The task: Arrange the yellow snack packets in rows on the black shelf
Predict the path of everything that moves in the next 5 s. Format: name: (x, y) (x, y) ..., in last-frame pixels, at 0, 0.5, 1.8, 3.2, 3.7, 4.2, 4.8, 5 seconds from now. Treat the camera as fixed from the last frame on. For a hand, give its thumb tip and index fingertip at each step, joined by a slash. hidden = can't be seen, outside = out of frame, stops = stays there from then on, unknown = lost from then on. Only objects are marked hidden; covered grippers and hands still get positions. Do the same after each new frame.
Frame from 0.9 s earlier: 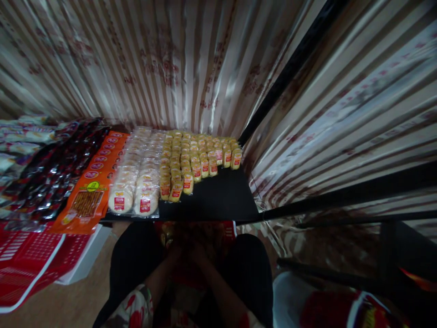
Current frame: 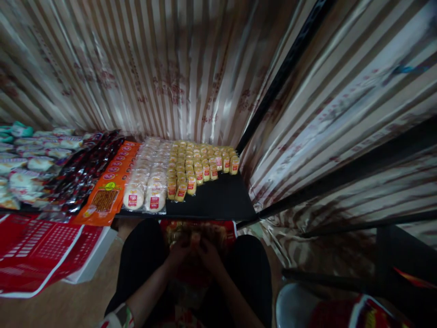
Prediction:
yellow snack packet with red label: (195, 239) (204, 229) (202, 182) stops
left hand: (195, 247)/(195, 242) (189, 217)/(196, 207) (184, 206)/(188, 193) (188, 225)/(192, 217) unknown

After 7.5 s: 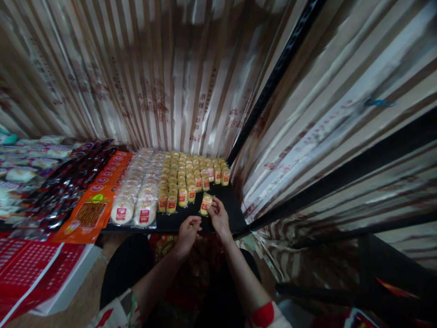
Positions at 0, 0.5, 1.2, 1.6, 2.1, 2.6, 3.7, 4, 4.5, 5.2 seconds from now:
yellow snack packet with red label: (206, 205) (201, 190) stops
yellow snack packet with red label: hidden hidden hidden hidden hidden (201, 256) (194, 254) (195, 253) (198, 249) (213, 216)
left hand: (201, 221)/(202, 219) (202, 205)/(204, 197) (200, 208)/(203, 202) (197, 230)/(202, 229) unknown
right hand: (207, 206)/(212, 198) (203, 191)/(205, 186) (203, 195)/(200, 193) (205, 212)/(202, 207) (207, 267)/(202, 262) (204, 262)/(201, 250) (200, 252)/(197, 254) (203, 252)/(203, 247) (206, 247)/(207, 235) (215, 220)/(216, 210)

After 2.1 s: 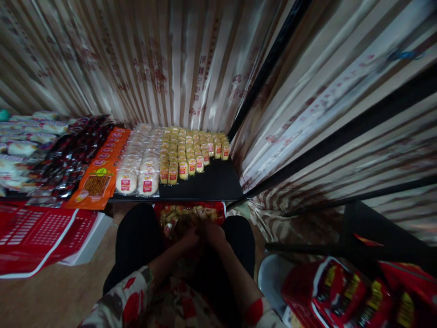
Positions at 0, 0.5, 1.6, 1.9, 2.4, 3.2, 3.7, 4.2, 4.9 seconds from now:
yellow snack packet with red label: hidden (202, 220) (196, 215) (197, 215) (200, 212) (212, 186) (212, 165) (207, 164) (207, 163)
right hand: (207, 229)/(203, 225) (205, 224)/(202, 216) (201, 215)/(198, 217) (204, 214)/(204, 211) (207, 210)/(207, 200) (215, 189)/(216, 180) (216, 165)/(216, 159) (211, 165)/(212, 160) (215, 174)/(215, 168)

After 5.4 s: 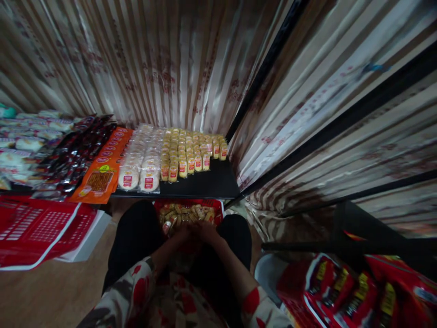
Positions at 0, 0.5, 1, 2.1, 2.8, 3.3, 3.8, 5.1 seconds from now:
yellow snack packet with red label: hidden hidden (192, 213) (208, 188) (219, 160) (212, 156) stops

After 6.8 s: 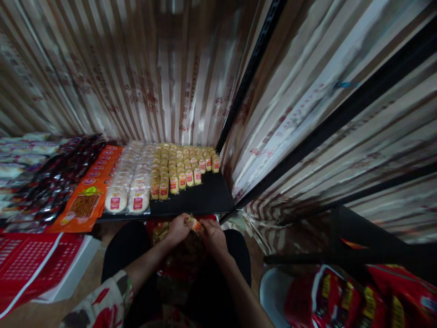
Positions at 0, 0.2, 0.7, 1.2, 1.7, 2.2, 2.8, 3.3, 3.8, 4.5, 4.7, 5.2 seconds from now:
yellow snack packet with red label: (195, 225) (198, 221) (209, 197) (208, 172) (204, 172) stops
yellow snack packet with red label: hidden hidden hidden hidden hidden hidden hidden hidden hidden (188, 229) (189, 226) (200, 215)
left hand: (191, 222)/(192, 222) (195, 218)/(197, 218) (207, 195)/(208, 190) (202, 189)/(208, 181) (198, 192)/(204, 184) (199, 193)/(204, 186) (202, 230)/(206, 231) (195, 239)/(200, 237) (196, 233)/(200, 228) (181, 228)/(183, 226) (182, 227)/(182, 226) (196, 221)/(195, 218)
right hand: (199, 229)/(199, 222) (201, 229)/(201, 218) (210, 203)/(212, 196) (208, 175)/(212, 172) (209, 174)/(210, 171) (207, 175)/(207, 172) (205, 214)/(202, 216) (199, 233)/(196, 231) (197, 228)/(193, 228) (197, 228)/(193, 224) (197, 227)/(198, 220) (200, 220)/(201, 217)

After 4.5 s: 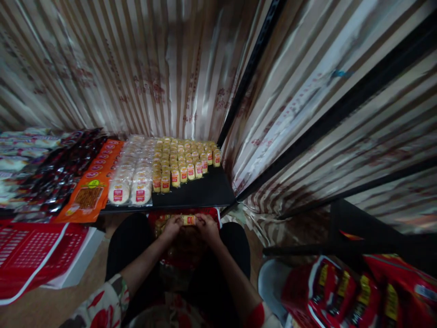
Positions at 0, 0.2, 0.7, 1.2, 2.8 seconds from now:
yellow snack packet with red label: (189, 220) (190, 218) (201, 207) (217, 180) (213, 160)
left hand: (183, 219)/(185, 218) (184, 218)/(184, 217) (198, 212)/(196, 210) (210, 193)/(212, 184) (217, 171)/(216, 165)
right hand: (198, 220)/(194, 216) (199, 219)/(199, 212) (202, 211)/(202, 208) (220, 182)/(220, 176) (214, 172)/(211, 164)

